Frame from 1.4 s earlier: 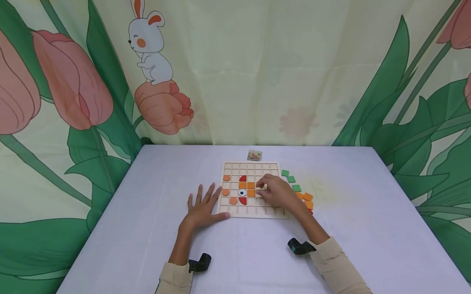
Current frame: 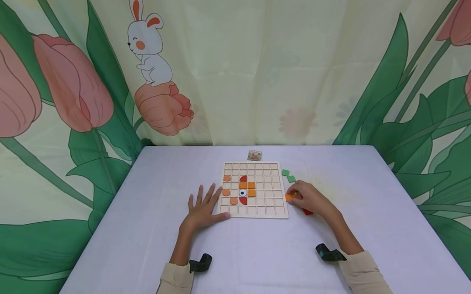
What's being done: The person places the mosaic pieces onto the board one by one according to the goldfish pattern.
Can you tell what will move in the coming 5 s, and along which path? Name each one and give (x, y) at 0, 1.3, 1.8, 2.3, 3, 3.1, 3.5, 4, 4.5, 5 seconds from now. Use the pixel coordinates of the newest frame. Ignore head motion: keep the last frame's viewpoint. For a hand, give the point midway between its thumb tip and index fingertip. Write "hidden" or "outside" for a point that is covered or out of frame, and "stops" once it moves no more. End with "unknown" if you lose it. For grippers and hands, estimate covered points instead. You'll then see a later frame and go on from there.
orange square tile: (289, 198) (290, 194) (284, 195) (271, 199) (256, 200) stops
right hand: (291, 199) (292, 197) (286, 197) (273, 201) (256, 203) (255, 203) stops

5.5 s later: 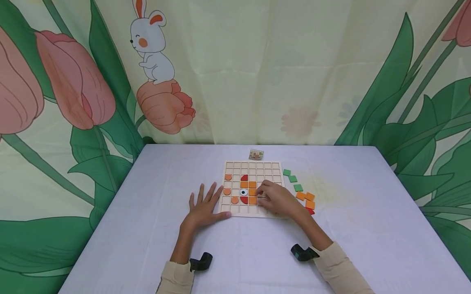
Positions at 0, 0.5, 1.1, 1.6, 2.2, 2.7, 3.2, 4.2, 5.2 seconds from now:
orange square tile: (300, 196) (300, 196) (300, 196) (301, 195) (301, 196) (299, 196) (291, 190) (267, 185) (262, 185)
right hand: (259, 200) (276, 199) (295, 197) (302, 196) (304, 198) (304, 198) (294, 193) (269, 187) (263, 187)

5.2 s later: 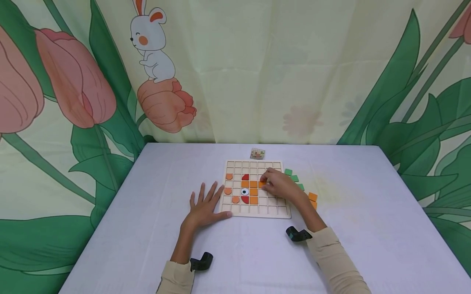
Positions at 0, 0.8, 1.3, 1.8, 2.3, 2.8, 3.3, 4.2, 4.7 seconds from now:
right hand: (264, 187) (264, 185) (263, 186) (266, 185) (279, 189) (295, 195) (307, 198) (317, 197) (317, 198)

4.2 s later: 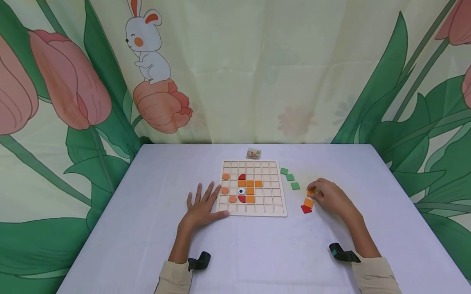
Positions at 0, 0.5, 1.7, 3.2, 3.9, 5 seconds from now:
orange square tile: (311, 193) (311, 193) (290, 189) (260, 191) stops
right hand: (312, 195) (312, 196) (292, 193) (260, 193) stops

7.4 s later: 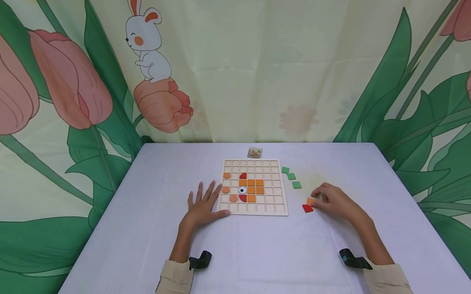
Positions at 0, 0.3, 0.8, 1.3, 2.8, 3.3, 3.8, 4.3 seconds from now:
orange square tile: (311, 201) (311, 201) (312, 200) (311, 199) (271, 196) (262, 198) stops
right hand: (314, 202) (315, 202) (316, 202) (315, 202) (274, 200) (265, 201) stops

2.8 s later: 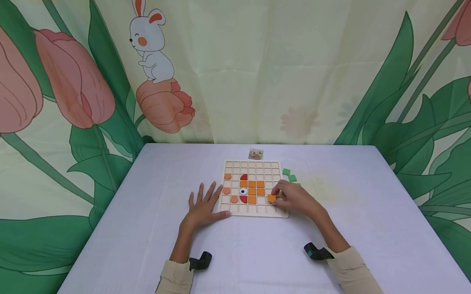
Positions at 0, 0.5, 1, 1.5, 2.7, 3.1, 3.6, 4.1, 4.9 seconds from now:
orange square tile: (272, 198) (263, 199) stops
right hand: (275, 201) (266, 202) (264, 202) (264, 202) (264, 202) (273, 191) (287, 176) stops

